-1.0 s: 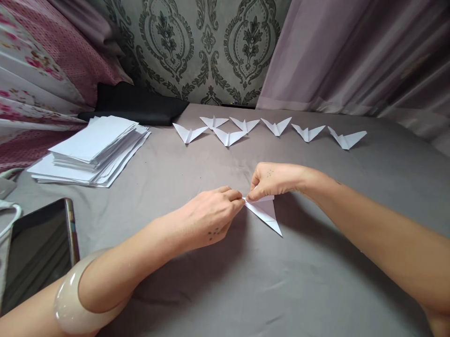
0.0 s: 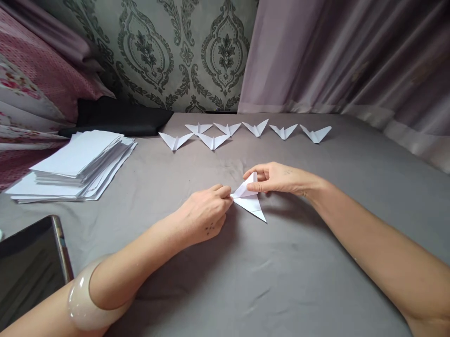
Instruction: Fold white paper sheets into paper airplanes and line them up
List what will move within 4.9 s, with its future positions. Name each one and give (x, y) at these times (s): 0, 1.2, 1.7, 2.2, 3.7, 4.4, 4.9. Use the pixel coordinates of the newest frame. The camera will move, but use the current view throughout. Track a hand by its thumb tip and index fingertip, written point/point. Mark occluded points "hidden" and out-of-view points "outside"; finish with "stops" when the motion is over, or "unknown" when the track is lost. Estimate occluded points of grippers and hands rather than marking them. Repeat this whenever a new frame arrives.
left hand: (219, 210)/(227, 212) (233, 195)/(231, 197) (234, 194)/(232, 197) (234, 195)/(233, 196) (235, 203)/(233, 207) (237, 200)/(233, 202) (237, 197)/(239, 195)
right hand: (247, 189)/(242, 182) (255, 192)/(265, 194) (248, 207)/(240, 200) (261, 205)/(258, 211) (252, 199)/(250, 206) (258, 183)/(260, 177) (268, 176)/(268, 184)

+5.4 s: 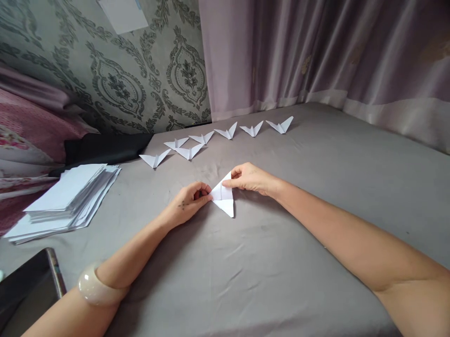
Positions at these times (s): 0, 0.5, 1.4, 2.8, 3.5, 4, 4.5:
white paper airplane: (224, 196) (224, 195) (224, 199) (222, 203) (223, 205) stops
left hand: (213, 196)/(212, 196) (215, 195)/(211, 197) (212, 195)/(212, 196) (197, 204)/(210, 204) stops
right hand: (223, 184)/(227, 183) (228, 194)/(232, 192) (221, 195)/(220, 196) (218, 198)/(212, 197) (223, 193)/(222, 203) (221, 197)/(219, 203) (229, 203)/(226, 208)

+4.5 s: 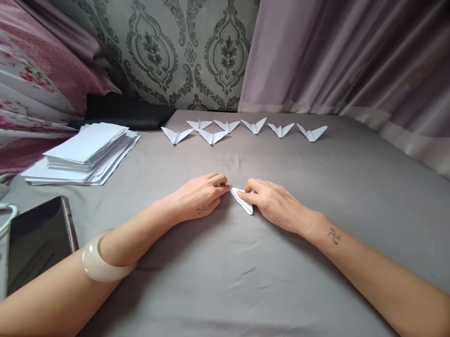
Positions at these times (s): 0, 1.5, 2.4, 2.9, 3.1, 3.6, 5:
white paper airplane: (243, 200) (269, 190) (268, 190) (264, 204) (262, 205) (270, 209) (267, 207)
left hand: (218, 193)/(232, 191) (251, 200)/(247, 188) (255, 202)/(257, 201) (252, 208)/(251, 208) (255, 213)/(253, 211) (258, 205)/(251, 211) (256, 216)/(249, 224)
right hand: (250, 199)/(244, 203) (271, 198)/(264, 195) (275, 196)/(276, 209) (261, 211)/(256, 204) (261, 207)/(254, 207) (267, 200)/(260, 206) (262, 218)/(258, 219)

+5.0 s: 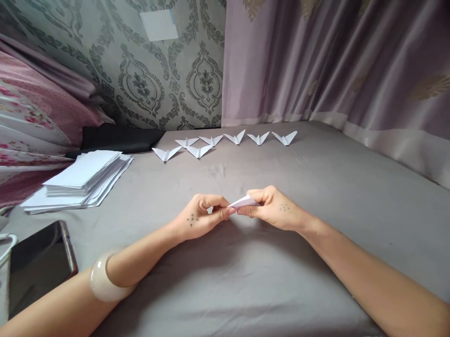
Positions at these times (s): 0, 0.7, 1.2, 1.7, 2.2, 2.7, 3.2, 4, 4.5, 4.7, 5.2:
white paper airplane: (243, 201) (244, 202) (237, 185) (234, 190) (229, 192) (230, 194) (231, 194) (228, 192) (222, 191) (219, 192) (222, 158)
left hand: (234, 210)/(230, 219) (235, 204)/(225, 217) (230, 192)/(219, 207) (233, 198)/(229, 190) (232, 190)/(226, 187) (223, 194)/(216, 184) (225, 204)/(237, 206) (197, 186)/(205, 178) stops
right hand: (237, 211)/(237, 214) (243, 190)/(235, 197) (236, 191)/(236, 200) (237, 191)/(245, 199) (231, 194)/(237, 202) (239, 198)/(248, 206) (242, 201)/(232, 203) (246, 189)/(243, 195) (234, 197)/(237, 202) (233, 199)/(236, 205) (234, 163)/(234, 170)

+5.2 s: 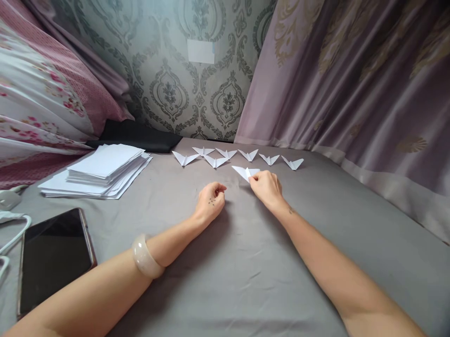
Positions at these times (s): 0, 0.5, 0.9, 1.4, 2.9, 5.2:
white paper airplane: (245, 173) (241, 161) (241, 164) stops
left hand: (219, 194)/(226, 190) (219, 193)/(226, 190) (219, 193)/(226, 190) (219, 193)/(226, 190) (130, 145)/(128, 151) unknown
right hand: (253, 179)/(251, 185) (245, 166)/(245, 165) (245, 169)/(244, 169) (245, 168)/(244, 170) (258, 203)/(253, 204) (254, 202)/(250, 197)

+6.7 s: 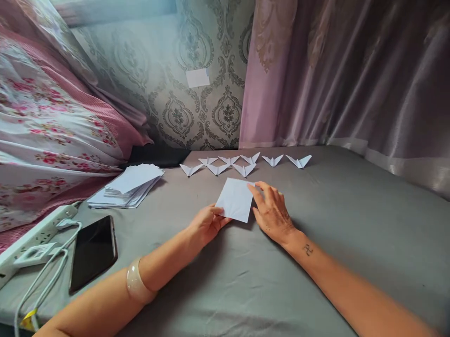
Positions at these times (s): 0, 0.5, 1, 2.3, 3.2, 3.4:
left hand: (225, 211)/(227, 203) (210, 215)/(221, 201) (223, 216)/(225, 218) (222, 209)/(219, 217) (218, 220)/(232, 221) (215, 227)/(229, 225)
right hand: (257, 205)/(248, 189) (259, 214)/(244, 214) (248, 211)/(248, 220) (249, 208)/(254, 216) (245, 215)/(239, 218) (230, 226)/(229, 212)

